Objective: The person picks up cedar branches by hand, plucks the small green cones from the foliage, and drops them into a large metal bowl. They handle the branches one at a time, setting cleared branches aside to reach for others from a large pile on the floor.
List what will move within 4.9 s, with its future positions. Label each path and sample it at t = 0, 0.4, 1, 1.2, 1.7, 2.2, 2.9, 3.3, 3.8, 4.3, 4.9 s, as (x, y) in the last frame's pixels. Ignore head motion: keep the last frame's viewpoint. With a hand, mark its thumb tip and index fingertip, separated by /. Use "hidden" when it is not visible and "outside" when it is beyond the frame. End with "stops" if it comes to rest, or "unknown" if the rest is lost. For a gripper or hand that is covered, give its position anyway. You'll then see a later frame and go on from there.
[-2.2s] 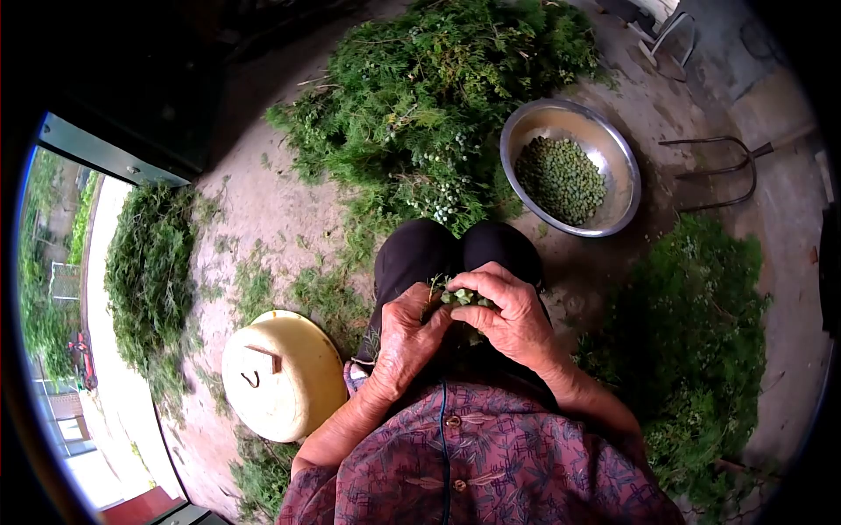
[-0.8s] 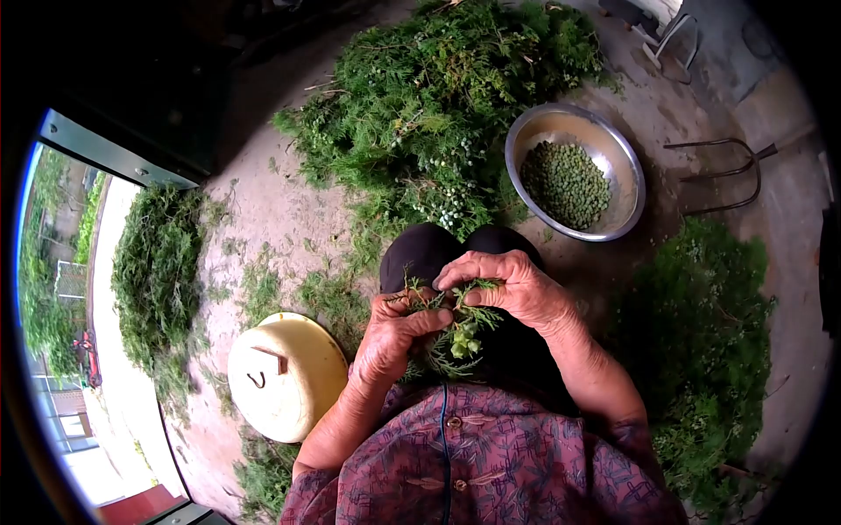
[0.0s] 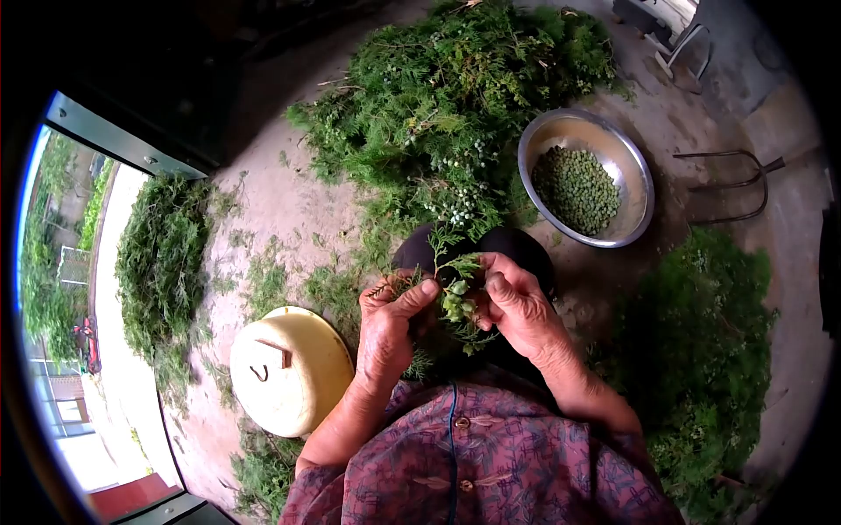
small cedar sprig: (449, 291) (450, 276) (442, 279) (444, 277) (446, 274) (452, 277) (367, 299) (401, 289) (418, 280) (416, 282) (414, 296)
handful of small green cones: hidden hidden hidden hidden hidden hidden hidden hidden hidden (497, 260) (472, 272)
left hand: (432, 282)/(429, 281) (445, 291)/(446, 293) (435, 281)/(434, 286) (439, 281)/(438, 289) (437, 277)/(433, 285) (441, 273)/(440, 283) (319, 246)/(328, 245) (349, 237)/(361, 236) (417, 287)/(407, 266) (402, 287)/(392, 271) (389, 297)/(375, 281)
right hand: (493, 277)/(466, 263) (447, 294)/(461, 281) (486, 287)/(465, 270) (452, 308)/(453, 281) (476, 284)/(470, 274) (468, 298)/(462, 284) (649, 175)/(644, 167) (540, 213)/(530, 210) (457, 267)/(460, 256) (499, 238)/(487, 235) (474, 251)/(458, 252)

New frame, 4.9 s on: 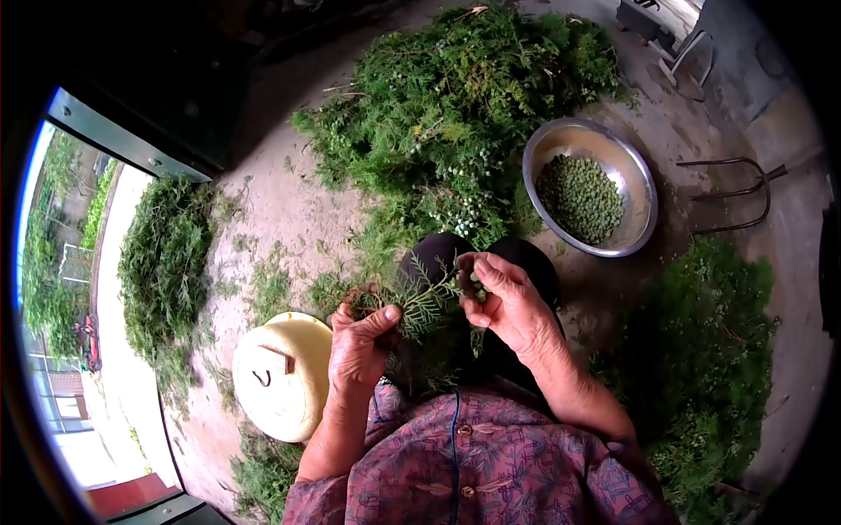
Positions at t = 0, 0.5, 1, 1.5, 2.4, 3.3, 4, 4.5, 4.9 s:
small cedar sprig: (420, 308) (406, 324) (409, 330) (409, 341) (389, 332) (384, 288) (406, 233) (335, 256) hidden
handful of small green cones: (478, 286) (479, 268) hidden hidden hidden (595, 226) hidden hidden hidden
left hand: (395, 309)/(381, 293) (379, 306)/(371, 286) (382, 312)/(385, 291) (364, 314)/(371, 290) (336, 304)/(342, 302) (354, 292)/(354, 286) (354, 224)/(380, 225) (306, 242)/(323, 240) (257, 208)/(269, 205)
right hand: (480, 265)/(464, 266) (483, 256)/(474, 258) (423, 295)/(423, 283) (457, 275)/(445, 269) (443, 313)/(444, 301) (597, 206)/(595, 202) (675, 175)/(667, 171) (556, 197)/(551, 191) (492, 228)/(491, 228)

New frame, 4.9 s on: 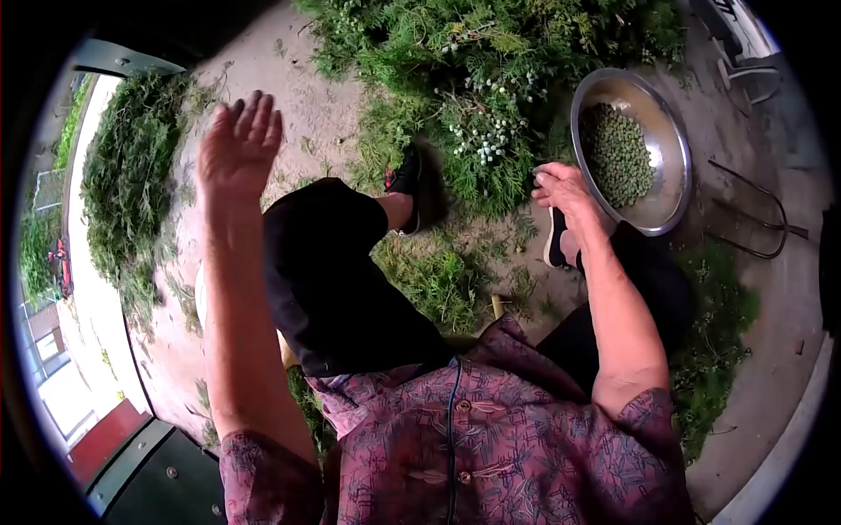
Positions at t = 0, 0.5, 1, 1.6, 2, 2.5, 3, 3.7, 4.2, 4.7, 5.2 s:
cedar branch with pale cone clusters: (481, 138) (481, 138) (481, 138) (481, 138) (473, 128) (499, 94) (510, 4) outside outside outside outside
left hand: (223, 105)/(243, 100) (402, 27)/(419, 31) (416, 13)/(427, 19) (416, 1)/(423, 3) outside/(410, 1) (392, 1)/outside outside/(524, 30) (531, 18)/(540, 25) (557, 20)/(569, 37) (548, 10)/(554, 25) (555, 4)/(554, 19)
right hand: (543, 174)/(539, 172) (538, 254)/(535, 254) (515, 251)/(516, 253) (523, 125)/(519, 121) (481, 122)/(482, 117) (547, 74)/(542, 78) (564, 14)/(562, 14) (602, 1)/outside (595, 10)/(594, 8) (614, 14)/(604, 5) (577, 16)/(578, 1)

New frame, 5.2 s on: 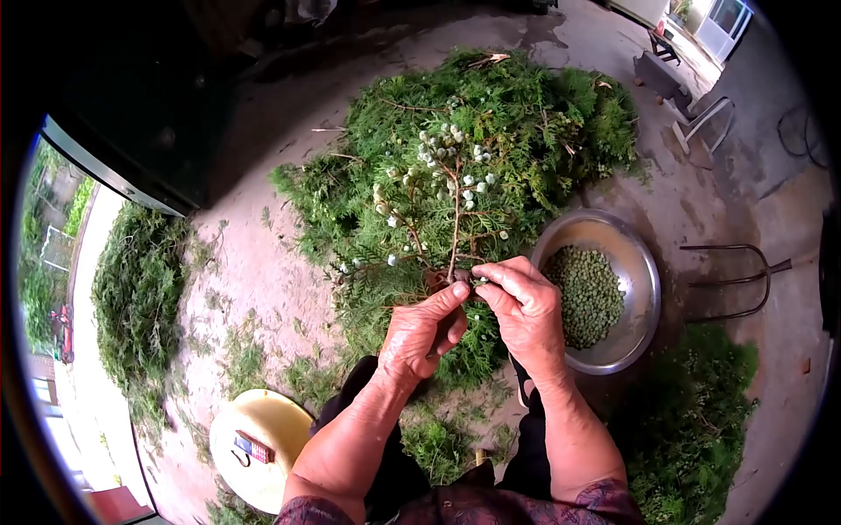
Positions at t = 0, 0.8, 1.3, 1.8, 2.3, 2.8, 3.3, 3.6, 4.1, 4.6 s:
cedar branch with pale cone clusters: (440, 220) (480, 232) (465, 226) (472, 228) (480, 234) (477, 234) (435, 221) (445, 219) (451, 220) (459, 220)
left hand: (460, 284)/(463, 294) (477, 311)/(482, 322) (468, 300)/(472, 309) (455, 299)/(464, 303) (458, 305)/(460, 304) (457, 303)/(457, 304) (411, 291)/(438, 306) (417, 292)/(439, 297) (420, 298)/(441, 297) (412, 296)/(431, 290)
right hand: (483, 287)/(483, 270) (497, 284)/(487, 264) (518, 272)/(518, 269) (545, 253)/(535, 256) (536, 266)/(538, 258) (540, 251)/(535, 252) (552, 250)/(540, 250) (518, 257)/(510, 248) (565, 239)/(554, 246) (556, 244)/(534, 258)

